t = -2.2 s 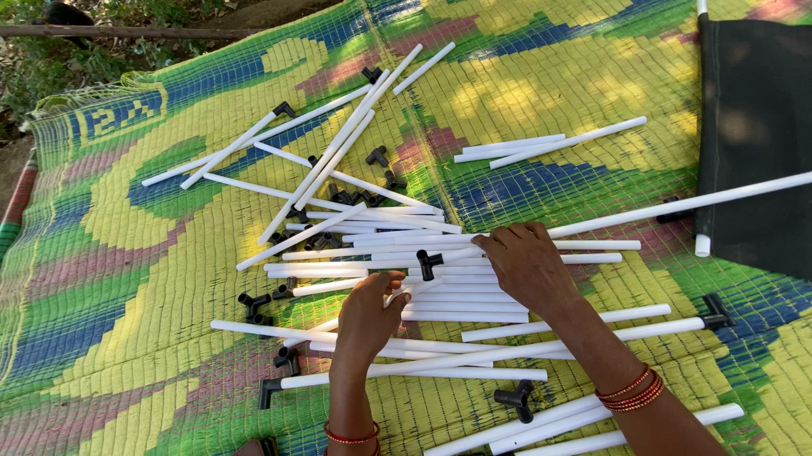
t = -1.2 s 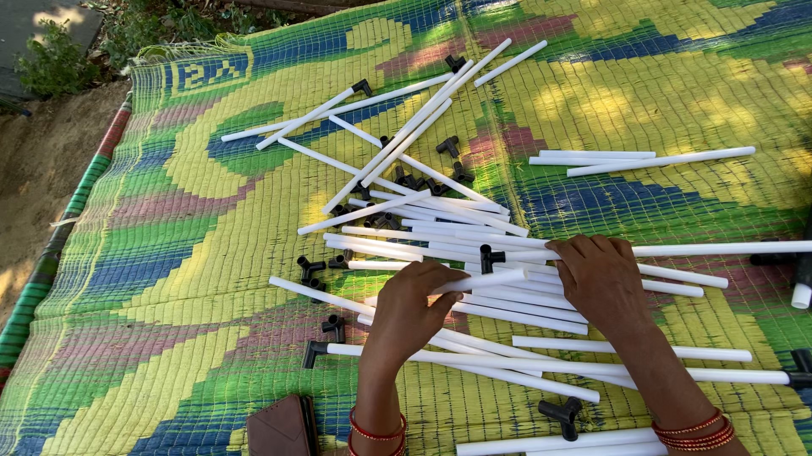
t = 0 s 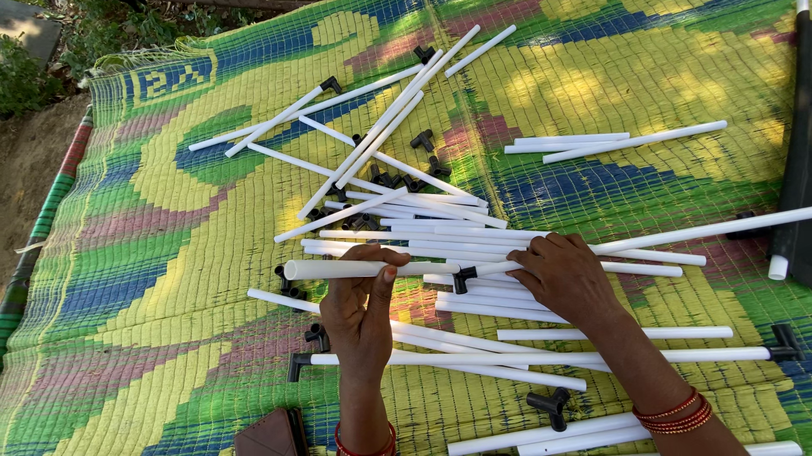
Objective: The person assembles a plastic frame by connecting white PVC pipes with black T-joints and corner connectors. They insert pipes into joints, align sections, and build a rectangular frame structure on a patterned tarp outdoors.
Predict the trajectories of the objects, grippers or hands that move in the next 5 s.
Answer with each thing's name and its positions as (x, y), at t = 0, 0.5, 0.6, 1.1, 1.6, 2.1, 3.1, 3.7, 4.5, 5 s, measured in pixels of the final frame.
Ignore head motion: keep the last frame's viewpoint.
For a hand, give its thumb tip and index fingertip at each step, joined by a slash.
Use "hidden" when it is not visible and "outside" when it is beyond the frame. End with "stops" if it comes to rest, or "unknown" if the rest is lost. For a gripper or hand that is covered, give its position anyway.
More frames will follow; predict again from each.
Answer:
long white pipe frame with black corner joints: (685, 234) (685, 252) (687, 256) (676, 246) (678, 276) (685, 265) (676, 273) (729, 244) (728, 237) (721, 243)
short white pipe: (374, 269) (379, 246) (371, 263) (342, 283) (383, 250) (356, 281) (363, 277) (427, 202) (406, 195) (429, 171)
left hand: (389, 271)/(387, 255) (414, 266)/(426, 269) (403, 279)/(417, 290) (398, 312)/(382, 323) (399, 284)/(423, 294) (376, 322)/(401, 324) (409, 292)/(392, 310) (463, 276)/(454, 259) (465, 276)/(465, 266) (467, 273)/(469, 284)
right hand: (513, 275)/(515, 261) (492, 298)/(510, 281) (486, 309)/(502, 289) (482, 324)/(507, 312) (476, 324)/(507, 310) (487, 330)/(519, 319) (485, 330)/(526, 326) (512, 283)/(519, 265) (533, 271)/(532, 254) (553, 273)/(540, 253)

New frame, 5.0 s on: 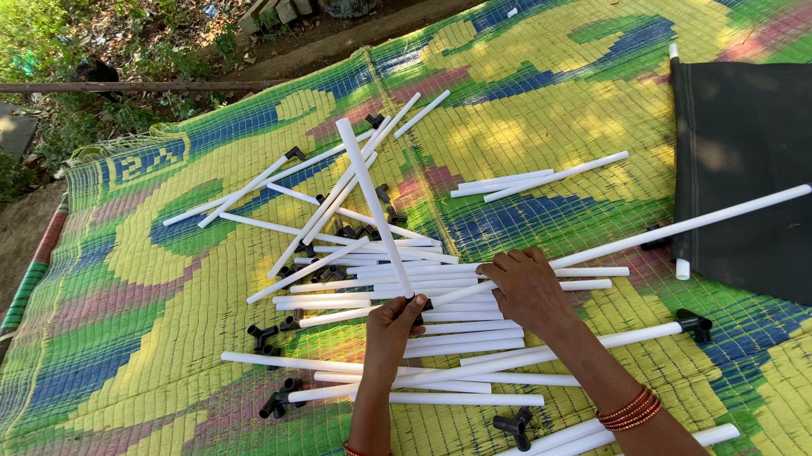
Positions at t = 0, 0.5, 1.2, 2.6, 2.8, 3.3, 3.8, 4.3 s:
long white pipe frame with black corner joints: (622, 244) (622, 234) (621, 233) (595, 236) (600, 237) (609, 231) (616, 227) (587, 237)
short white pipe: (378, 212) (358, 236) (363, 240) (394, 204) (395, 205) (391, 205) (389, 199) (399, 195)
left hand: (421, 297)/(426, 308) (410, 301)/(405, 291) (403, 301)/(398, 284) (370, 303)/(365, 292) (358, 306)/(349, 295) (365, 317)/(357, 305) (364, 324)/(365, 307) (360, 323)/(371, 310)
right hand: (496, 289)/(482, 272) (498, 278)/(486, 266) (498, 284)/(489, 265) (490, 291)/(479, 283) (506, 280)/(498, 272) (509, 272)/(503, 267) (510, 265)/(504, 260) (506, 270)/(499, 270)

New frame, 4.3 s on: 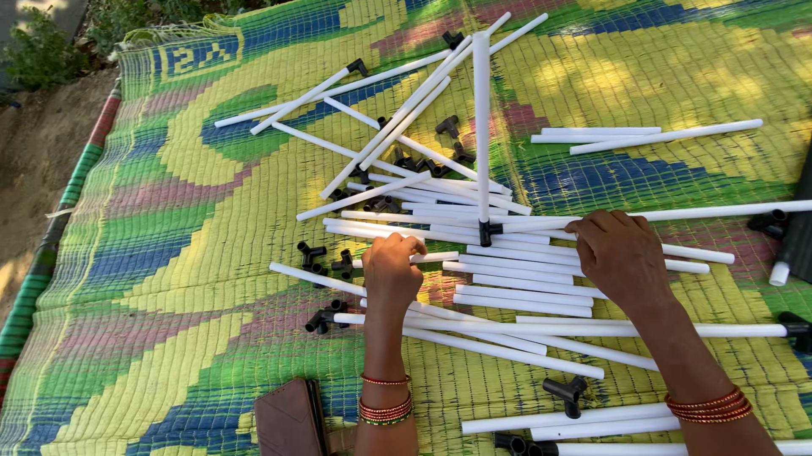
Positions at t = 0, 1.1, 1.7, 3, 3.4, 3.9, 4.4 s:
long white pipe frame with black corner joints: (704, 213) (692, 208) (692, 208) (718, 201) (748, 198) (730, 203) (757, 178)
short white pipe: (482, 129) (477, 125) (477, 125) (479, 134) (509, 111) (496, 121) (473, 108)
long white pipe with black end connector: (565, 329) (601, 284) (566, 260) stops
left hand: (407, 262)/(421, 251) (419, 240)/(415, 235) (411, 243)/(411, 237) (618, 275)/(626, 262) (694, 219)/(694, 191) (677, 216)/(678, 199) (695, 193)/(685, 178)
right hand: (581, 235)/(573, 233) (500, 300)/(498, 285) (484, 356)/(492, 345) outside outside outside outside

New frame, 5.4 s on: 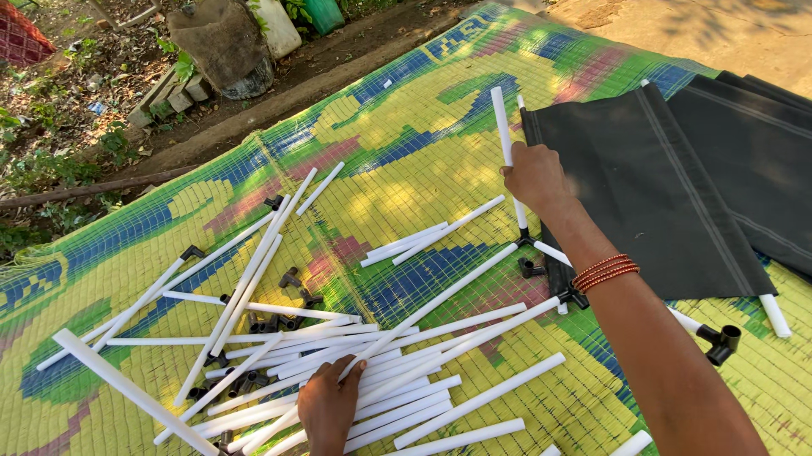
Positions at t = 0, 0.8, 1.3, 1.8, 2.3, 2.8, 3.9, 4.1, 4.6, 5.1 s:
long white pipe frame with black corner joints: (400, 329) (381, 330) (386, 350) (414, 325) (456, 261) (476, 265) (487, 276) (468, 284) stops
short white pipe: (140, 396) (131, 414) (108, 447) (168, 412) (207, 305) (256, 264) (251, 253) (243, 255) stops
left hand: (362, 364)/(352, 359) (350, 369)/(343, 357) (343, 386)/(337, 372) (326, 395)/(321, 379) (300, 402)/(275, 392) (314, 367)/(285, 350) (439, 408)/(429, 374) (391, 418)/(394, 396) (356, 422)/(359, 406) (366, 434)/(373, 421)
right hand: (500, 170)/(518, 163) (604, 233)/(620, 210) (617, 322)/(633, 310) (676, 301)/(681, 289) (707, 297)/(718, 287) (722, 300)/(731, 295) (652, 300)/(669, 281) (639, 306)/(657, 292) (541, 368)/(538, 342) (544, 361)/(539, 339)

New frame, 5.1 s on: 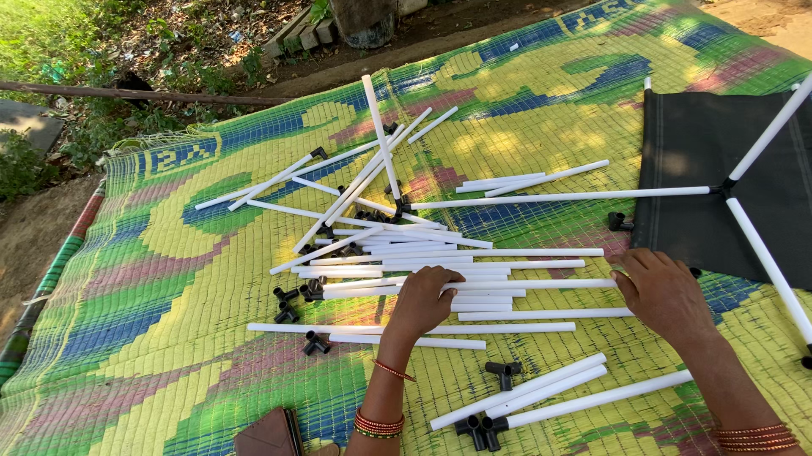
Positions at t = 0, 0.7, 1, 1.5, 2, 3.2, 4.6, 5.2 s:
long white pipe with black end connector: (520, 285) (577, 280) (581, 272) (577, 269) (547, 281) (549, 288) (539, 277) (539, 277)
short white pipe: hidden hidden hidden hidden hidden hidden (807, 233) (792, 265)
left hand: (453, 290)/(461, 283) (474, 295)/(474, 279) (424, 283)/(423, 269) (393, 264)/(391, 254) (372, 274)/(365, 262) (435, 333)/(434, 325) (434, 299)/(423, 295) (437, 299)/(424, 293)
right hand: (619, 276)/(617, 261) (578, 293)/(587, 276) (596, 284)/(607, 269) (586, 285)/(605, 277) (580, 293)/(600, 294) (578, 295)/(581, 282) outside outside

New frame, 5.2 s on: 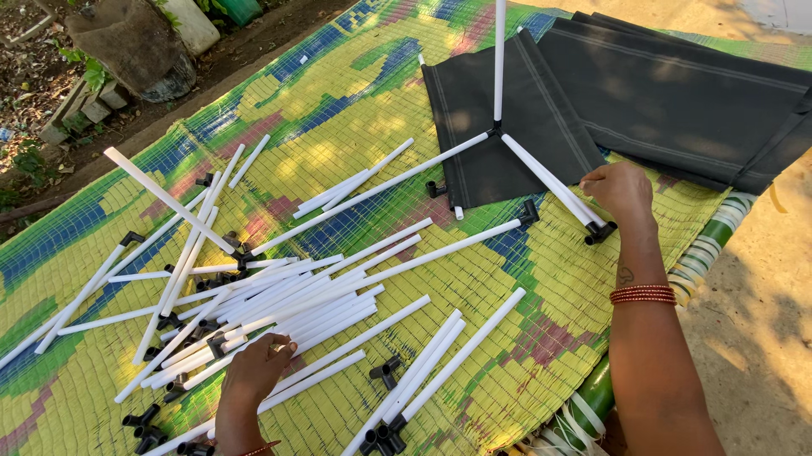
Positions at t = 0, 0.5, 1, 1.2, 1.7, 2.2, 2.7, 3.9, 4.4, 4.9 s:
long white pipe frame with black corner joints: (377, 190) (377, 190) (377, 190) (377, 190) (377, 190) (374, 197) (348, 196) (355, 198) (354, 197) (366, 197)
short white pipe: (174, 204) (174, 204) (174, 204) (174, 204) (174, 204) (179, 198) (167, 168) (176, 162) (175, 162) (191, 159)
short white pipe: (558, 185) (543, 183) (529, 173) (546, 158) (203, 281) (214, 306) (216, 302) (220, 295) (215, 297) (214, 291)
left hand: (295, 346)/(285, 344) (295, 345)/(284, 343) (294, 347)/(283, 369) (280, 348)/(272, 357) (226, 302)/(229, 300) (209, 344)/(207, 332) (213, 342)/(206, 331) (221, 336)/(216, 325) (216, 333)/(214, 322) (221, 314)/(224, 301)
right hand: (583, 188)/(586, 185) (561, 197)/(561, 184) (554, 206)/(565, 198) (542, 195)/(555, 193) (234, 315)/(243, 311) (219, 257)/(233, 245) (198, 240)/(214, 240) (207, 241)/(223, 241) (204, 240)/(223, 239) (218, 238)/(232, 234)

